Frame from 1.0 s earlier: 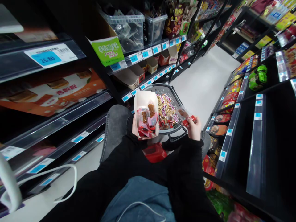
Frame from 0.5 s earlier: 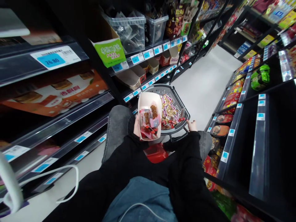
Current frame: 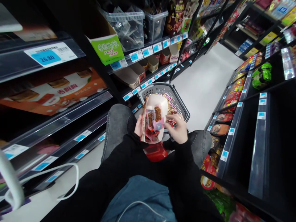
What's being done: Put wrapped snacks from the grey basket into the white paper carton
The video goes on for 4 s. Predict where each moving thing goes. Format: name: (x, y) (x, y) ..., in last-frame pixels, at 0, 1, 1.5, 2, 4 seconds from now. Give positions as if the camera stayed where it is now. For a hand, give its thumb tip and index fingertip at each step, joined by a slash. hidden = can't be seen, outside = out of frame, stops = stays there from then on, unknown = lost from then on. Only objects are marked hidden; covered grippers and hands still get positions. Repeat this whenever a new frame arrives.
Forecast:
white paper carton: hidden (156, 119) (151, 114) (152, 115) (154, 117)
red and clear snack packet: (158, 117) (160, 116) (187, 116) (177, 114) hidden
right hand: (165, 122)/(165, 117) (162, 123)/(159, 121) (192, 117)/(192, 118) (184, 118)/(185, 119) (162, 125)/(163, 122)

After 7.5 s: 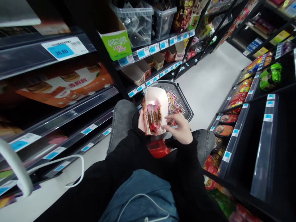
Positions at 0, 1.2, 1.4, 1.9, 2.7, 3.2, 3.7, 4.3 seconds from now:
red and clear snack packet: hidden hidden (154, 117) (157, 115) (182, 123) hidden hidden hidden
red and clear snack packet: hidden hidden hidden hidden (157, 112) (160, 114) (162, 112) (186, 115)

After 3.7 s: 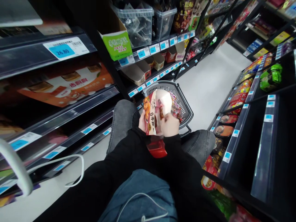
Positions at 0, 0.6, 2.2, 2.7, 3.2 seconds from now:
red and clear snack packet: (161, 112) (186, 115) hidden hidden hidden
red and clear snack packet: hidden (155, 119) (191, 127) (185, 115) hidden
red and clear snack packet: hidden hidden (152, 117) (153, 118) (156, 126)
right hand: (166, 117)/(165, 118) (191, 117)/(191, 119) (194, 126)/(193, 124) (189, 117)/(189, 117) (155, 117)/(156, 109)

